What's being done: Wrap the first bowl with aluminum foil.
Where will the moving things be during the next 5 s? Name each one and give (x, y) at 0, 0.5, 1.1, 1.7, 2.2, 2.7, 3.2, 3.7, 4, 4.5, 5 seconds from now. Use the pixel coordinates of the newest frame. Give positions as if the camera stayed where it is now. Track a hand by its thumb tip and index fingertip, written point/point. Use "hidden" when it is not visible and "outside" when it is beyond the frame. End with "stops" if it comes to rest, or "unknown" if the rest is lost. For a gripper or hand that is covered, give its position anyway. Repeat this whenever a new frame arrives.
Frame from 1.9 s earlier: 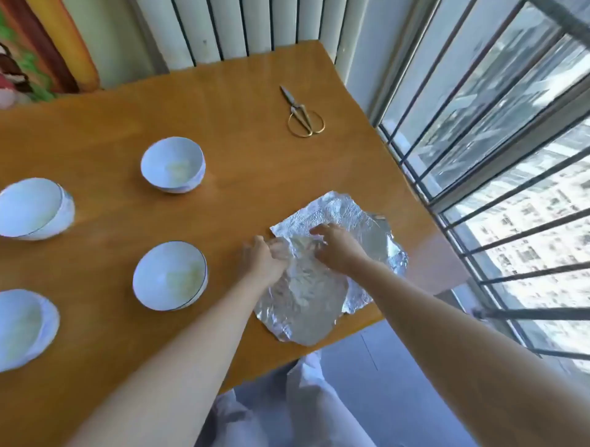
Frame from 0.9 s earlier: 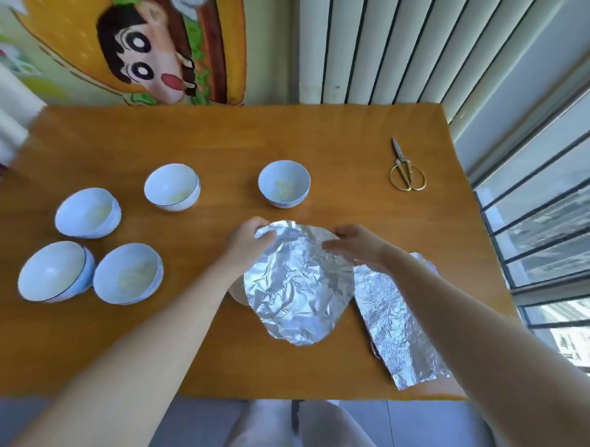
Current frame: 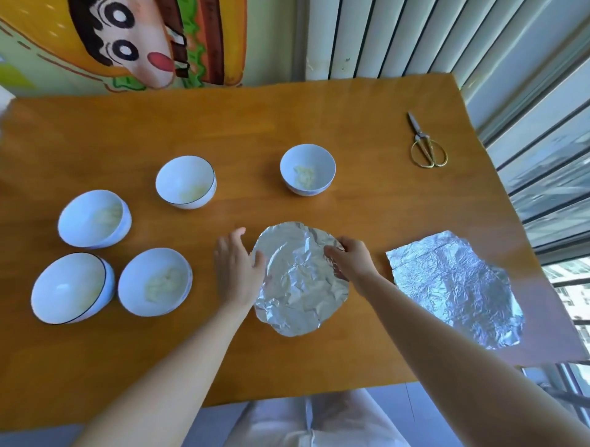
round aluminum foil sheet: (299, 278) (303, 275) (296, 278) (291, 281) (294, 289) (292, 279) (291, 280) (289, 282) (289, 281) (299, 273) (305, 274)
left hand: (258, 250)/(244, 231) (326, 297)/(292, 241) (326, 295)/(287, 245) (263, 264)/(252, 245) (284, 232)/(292, 243) (265, 262)/(267, 251) (268, 276)/(261, 258) (255, 263)/(264, 275) (259, 271)/(266, 281) (295, 259)/(283, 239) (299, 265)/(276, 238)
right hand: (328, 252)/(330, 256) (327, 257)/(330, 261) (303, 270)/(301, 238) (301, 269)/(302, 238) (300, 270)/(304, 237) (301, 269)/(305, 237) (301, 271)/(305, 237) (304, 273)/(304, 240) (304, 273)/(304, 241) (304, 271)/(308, 238) (324, 255)/(322, 237)

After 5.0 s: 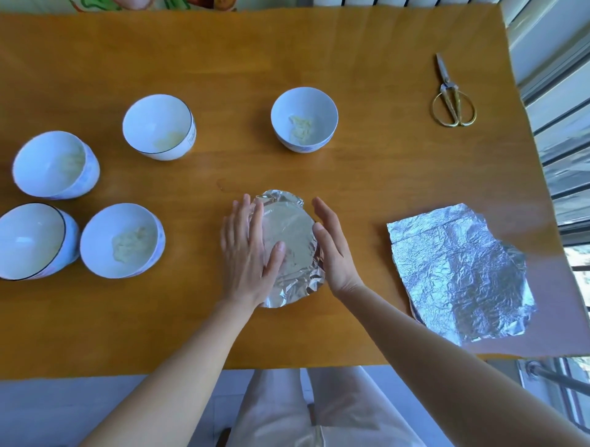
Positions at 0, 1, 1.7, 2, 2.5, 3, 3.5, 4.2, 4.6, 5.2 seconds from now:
round aluminum foil sheet: (289, 244) (288, 241) (270, 246) (265, 244) (268, 243) (284, 242) (285, 219) (264, 189) (269, 171) (283, 161)
white bowl with dark rim: hidden hidden hidden hidden hidden (284, 242) (285, 219) (263, 186) (270, 169) (286, 161)
left hand: (280, 234)/(259, 201) (301, 274)/(261, 215) (292, 271)/(237, 221) (279, 270)/(242, 254) (256, 267)/(231, 248) (251, 233)/(269, 249) (242, 203)/(270, 203) (223, 181)/(245, 184) (231, 171)/(254, 170) (250, 166)/(264, 169)
right hand: (311, 224)/(313, 202) (295, 263)/(316, 200) (275, 229)/(278, 193) (281, 228)/(282, 198) (281, 228)/(284, 195) (315, 218)/(300, 239) (323, 191)/(303, 215) (336, 165)/(334, 142) (313, 162)/(313, 142) (329, 150)/(319, 137)

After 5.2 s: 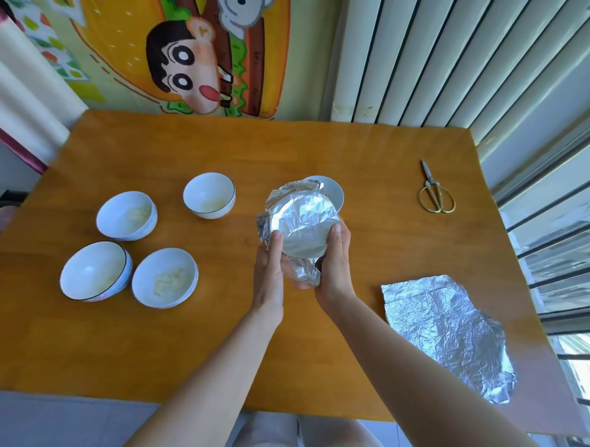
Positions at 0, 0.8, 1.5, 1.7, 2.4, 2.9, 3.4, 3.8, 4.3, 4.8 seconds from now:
round aluminum foil sheet: (301, 227) (305, 236) (310, 232) (313, 238) (306, 240) (309, 237) (306, 237) (298, 238) (300, 245) (310, 245)
white bowl with dark rim: (302, 227) (306, 234) (310, 232) (313, 238) (306, 240) (309, 237) (306, 235) (299, 236) (300, 242) (310, 242)
left hand: (279, 228)/(286, 231) (264, 208)/(270, 224) (287, 204)/(289, 186) (289, 214)/(294, 199) (269, 220)/(299, 221) (273, 217)/(308, 218) (270, 215)/(301, 217) (263, 210)/(296, 218) (268, 212)/(303, 218) (274, 210)/(306, 217)
right hand: (333, 222)/(327, 213) (338, 221)/(325, 214) (339, 220)/(325, 214) (339, 222)/(324, 215) (340, 222)/(324, 216) (355, 223)/(321, 220) (351, 226)/(323, 215) (341, 203)/(330, 181) (319, 209)/(302, 199) (338, 203)/(313, 205)

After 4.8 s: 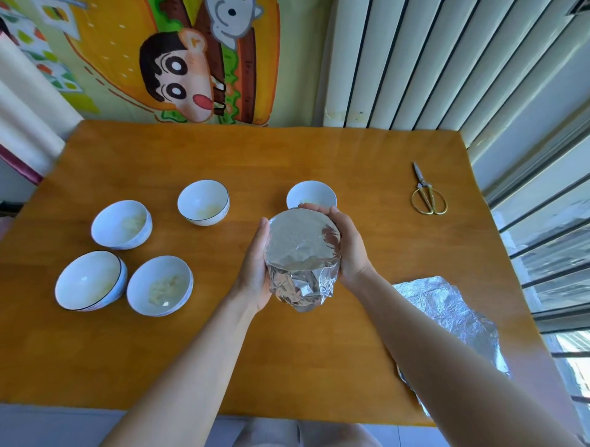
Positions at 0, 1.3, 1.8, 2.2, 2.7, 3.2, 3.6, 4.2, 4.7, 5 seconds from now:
round aluminum foil sheet: (301, 251) (274, 218) (288, 216) (304, 223) (304, 241) (300, 244) (298, 245) (284, 224) (296, 227) (298, 228)
white bowl with dark rim: (301, 247) (274, 218) (288, 216) (304, 223) (304, 241) (300, 244) (298, 245) (284, 224) (296, 227) (298, 228)
left hand: (266, 217)/(298, 223) (240, 212)/(254, 203) (255, 213)/(258, 205) (234, 208)/(247, 193) (287, 194)/(307, 198) (271, 212)/(298, 214) (263, 219)/(291, 222) (249, 207)/(265, 205) (255, 208)/(273, 208) (255, 214)/(272, 210)
right hand: (328, 209)/(304, 210) (306, 205)/(318, 193) (322, 207)/(309, 204) (337, 208)/(322, 207) (328, 214)/(312, 209) (323, 211)/(303, 214) (344, 199)/(312, 208) (321, 208)/(316, 195) (334, 215)/(316, 207) (337, 220)/(318, 204)

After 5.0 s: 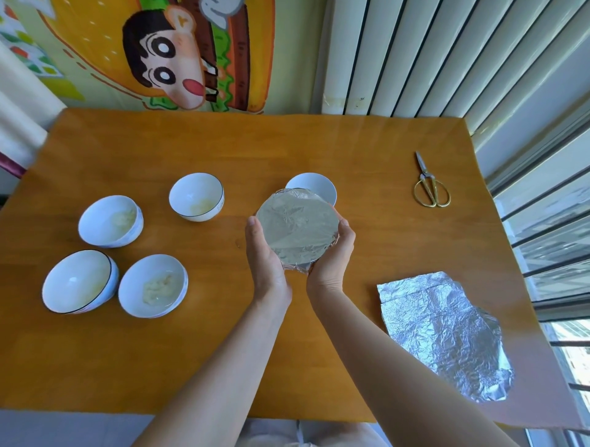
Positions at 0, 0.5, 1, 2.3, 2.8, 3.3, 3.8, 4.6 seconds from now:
round aluminum foil sheet: (297, 228) (290, 227) (295, 239) (295, 223) (271, 218) (269, 230) (284, 269) (287, 278)
white bowl with dark rim: (297, 228) (290, 227) (295, 239) (295, 223) (271, 218) (269, 230) (284, 269) (287, 279)
left hand: (251, 214)/(269, 208) (243, 204)/(265, 205) (257, 208)/(291, 213) (247, 203)/(266, 202) (225, 205)/(244, 202) (230, 216)/(242, 213) (244, 266)/(263, 256) (296, 306)/(265, 274)
right hand: (338, 219)/(318, 202) (338, 217)/(312, 202) (307, 203)/(286, 198) (332, 203)/(313, 192) (278, 248)/(303, 200) (327, 228)/(321, 215) (320, 266)/(305, 260) (303, 306)/(311, 263)

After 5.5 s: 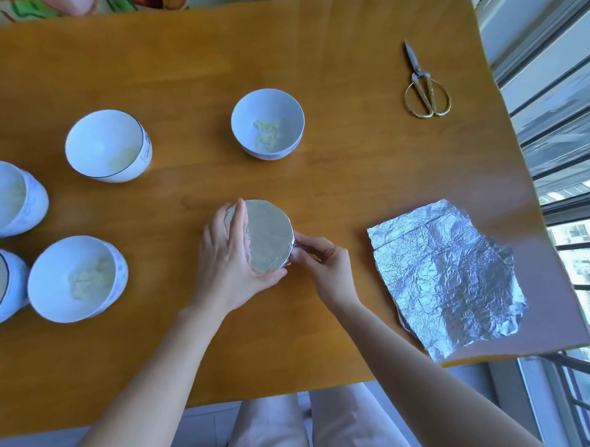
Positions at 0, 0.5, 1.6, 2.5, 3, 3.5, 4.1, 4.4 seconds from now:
white bowl with dark rim: (264, 238) (262, 238) (260, 244) (258, 242) (259, 247) stops
left hand: (286, 270)/(237, 200) (285, 271)/(238, 201) (275, 289)/(238, 199) (282, 278)/(225, 211) (274, 288)/(233, 203) stops
right hand: (292, 251)/(292, 235) (293, 248)/(295, 244) (296, 249)/(294, 233) (291, 249)/(294, 240) (294, 229)/(280, 222) (289, 231)/(287, 228) (291, 233)/(285, 228) (290, 269)/(281, 230)

